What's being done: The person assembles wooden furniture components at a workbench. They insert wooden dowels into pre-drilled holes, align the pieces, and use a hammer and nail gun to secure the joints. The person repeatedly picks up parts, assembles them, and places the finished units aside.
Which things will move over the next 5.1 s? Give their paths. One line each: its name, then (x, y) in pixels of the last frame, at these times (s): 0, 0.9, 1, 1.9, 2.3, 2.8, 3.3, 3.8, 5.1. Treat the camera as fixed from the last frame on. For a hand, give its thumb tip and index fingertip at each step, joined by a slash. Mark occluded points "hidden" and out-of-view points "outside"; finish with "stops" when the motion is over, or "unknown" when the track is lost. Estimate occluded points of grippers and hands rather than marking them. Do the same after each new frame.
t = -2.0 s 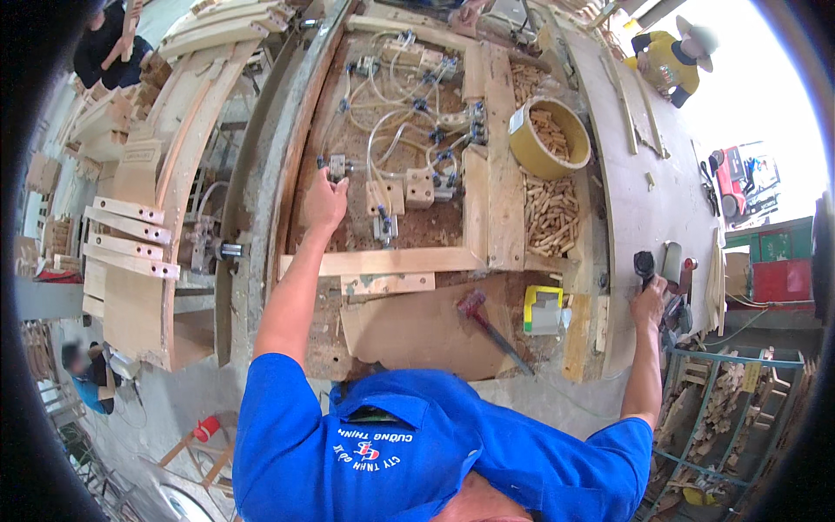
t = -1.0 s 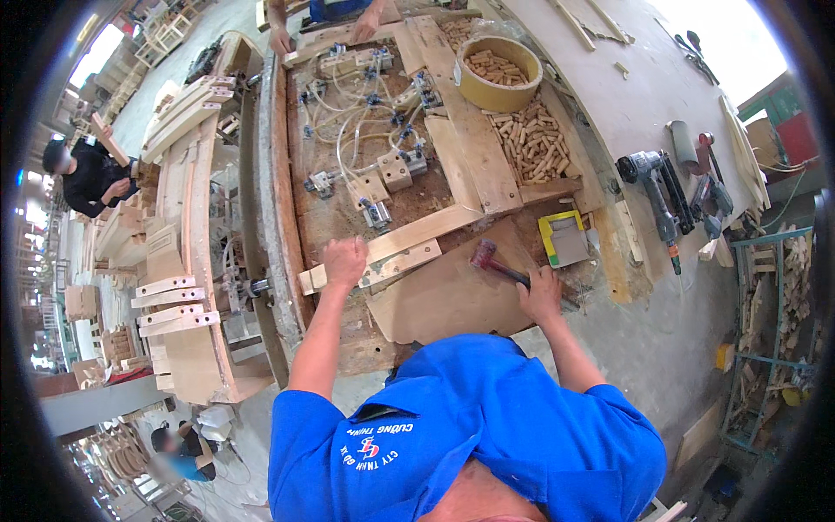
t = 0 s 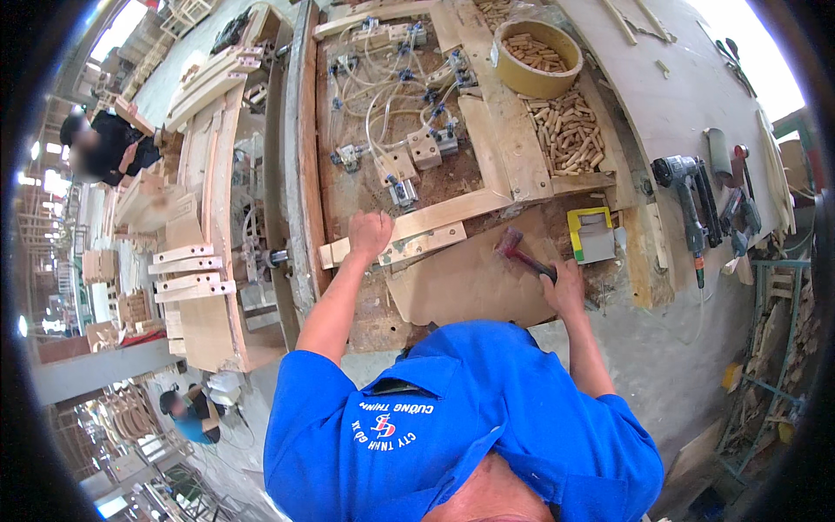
L-shaped wooden assembly: (444, 213) (444, 218) (444, 216) (625, 15) (627, 19) (627, 26) stops
red-headed hammer: (532, 262) (539, 254) (541, 255) (531, 265) (531, 265) (531, 265) (538, 252) (584, 255) (571, 257)
drilled wooden rail: (194, 292) (194, 292) (194, 292) (194, 292) (194, 292) (194, 292) (196, 274) (334, 299) (454, 289)
drilled wooden rail: (188, 281) (188, 281) (188, 281) (188, 281) (188, 281) (188, 281) (190, 261) (308, 299) (438, 283)
left hand: (388, 213)/(381, 223) (393, 211)/(390, 226) (392, 207)/(390, 221) (518, 142)/(520, 159) (354, 221)/(360, 225) (263, 306)/(262, 303) (183, 272)/(181, 255) (298, 330)/(283, 314) (440, 301)/(432, 278)
right hand: (543, 278)/(552, 263) (550, 268)/(560, 249) (550, 264)/(558, 248) (598, 123)/(608, 121) (625, 57)/(637, 67) (570, 153)/(571, 142) (545, 269)/(558, 255) (583, 266)/(593, 259) (503, 272)/(502, 272)

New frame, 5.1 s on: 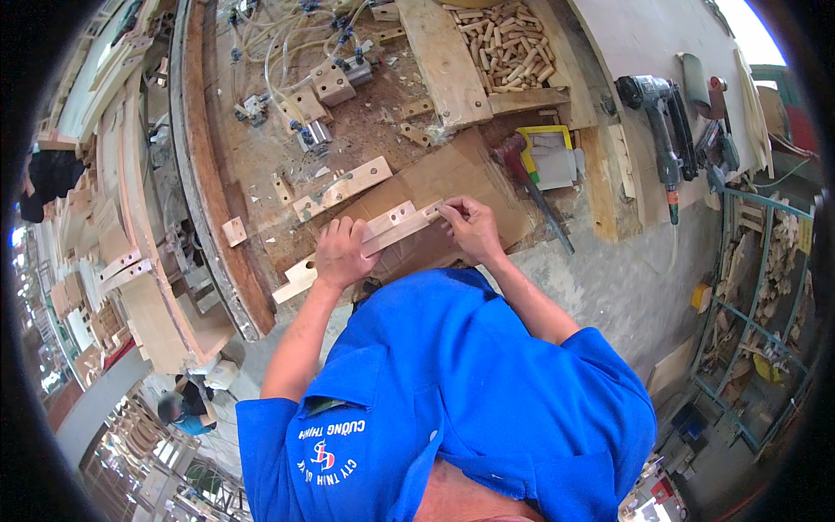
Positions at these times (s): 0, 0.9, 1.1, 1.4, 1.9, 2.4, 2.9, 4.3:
red-headed hammer: (532, 187) (532, 187) (532, 187) (532, 187) (532, 187) (532, 187) (532, 187) (514, 234)
drilled wooden rail: (389, 235) (384, 242) (384, 240) (381, 243) (378, 247) (385, 242) (390, 235) (360, 247)
drilled wooden rail: (369, 231) (365, 236) (365, 236) (362, 238) (360, 240) (372, 232) (378, 225) (346, 235)
wooden dowels: hidden hidden hidden hidden outside (448, 132) (438, 207) hidden
left hand: (376, 249)/(363, 226) (372, 260)/(364, 234) (374, 257)/(367, 231) (377, 262)/(368, 235) (378, 259)/(366, 237) (370, 258)/(362, 232) (376, 246)/(362, 227) (357, 250)/(342, 230)
right hand: (442, 209)/(442, 209) outside outside outside outside (463, 127)/(461, 121) (443, 210)/(444, 207) (517, 206)/(508, 213)

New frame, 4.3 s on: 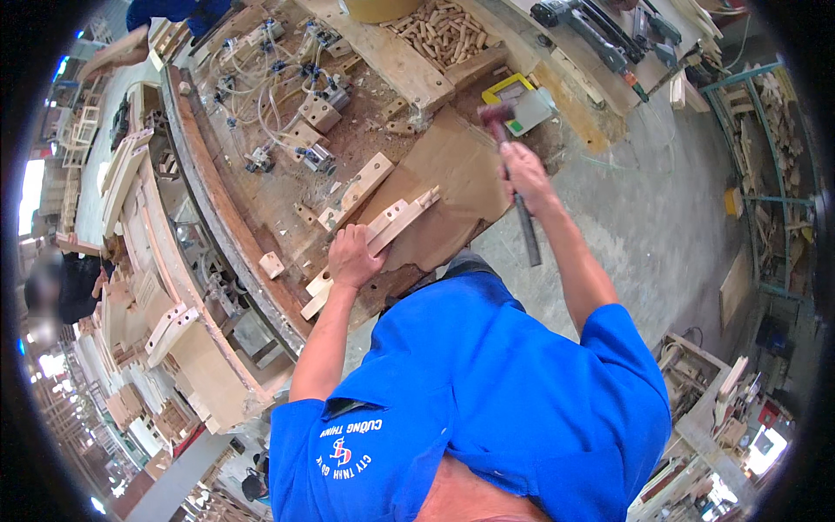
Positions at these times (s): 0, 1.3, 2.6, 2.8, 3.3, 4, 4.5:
red-headed hammer: (511, 170) (510, 158) (429, 293) (429, 293) (429, 293) (429, 293) (486, 173)
drilled wooden rail: (385, 238) (385, 229) (271, 145) (272, 135) (308, 138) (388, 149) (389, 147)
drilled wooden rail: (369, 231) (368, 225) (207, 203) (209, 196) (238, 186) (275, 113) (286, 108)
left hand: (385, 247)/(365, 231) (383, 243)/(363, 223) (240, 227)/(197, 186) (239, 226)/(194, 183) (256, 224)/(221, 180) (217, 188)/(191, 136) (213, 181)/(194, 131)
right hand: (502, 143)/(499, 154) (498, 142)/(503, 137) (312, 174)/(275, 115) (326, 169)/(288, 109) (357, 181)/(333, 120) (367, 129)/(390, 79) (487, 157)/(501, 146)

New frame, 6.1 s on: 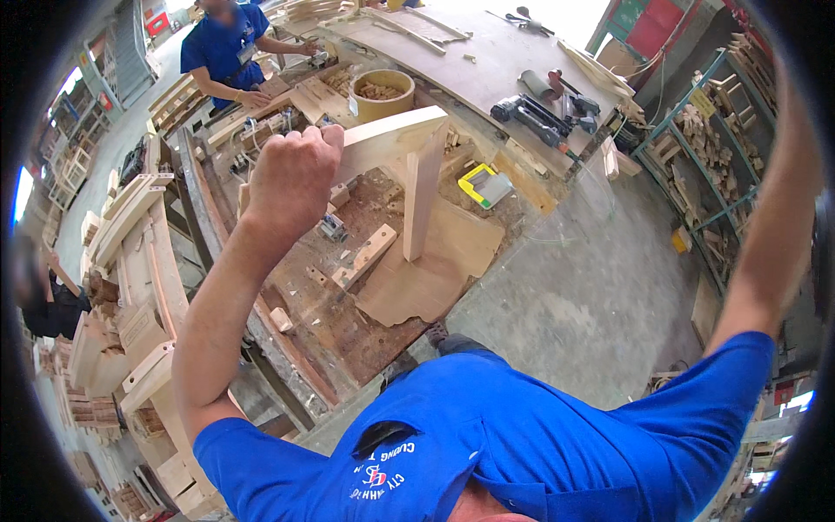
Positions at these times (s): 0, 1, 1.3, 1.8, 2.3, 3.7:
red-headed hammer: hidden (477, 126) (469, 209) (466, 230) stops
drilled wooden rail: (420, 198) (387, 181) (384, 175) (358, 230) (355, 235) (353, 251)
drilled wooden rail: (372, 142) (321, 155) (322, 147) (341, 141) (372, 166) (372, 174)
left hand: (311, 162)/(318, 147) (276, 197)/(276, 165) (260, 178)/(273, 135) (296, 143)/(302, 102) (319, 274)/(314, 257) (327, 272)/(324, 262)
right hand: (630, 21)/(633, 8) (482, 147)/(490, 147) (469, 219)/(477, 209) (372, 205)/(370, 211) (375, 214)/(372, 230) (384, 241)/(375, 220)

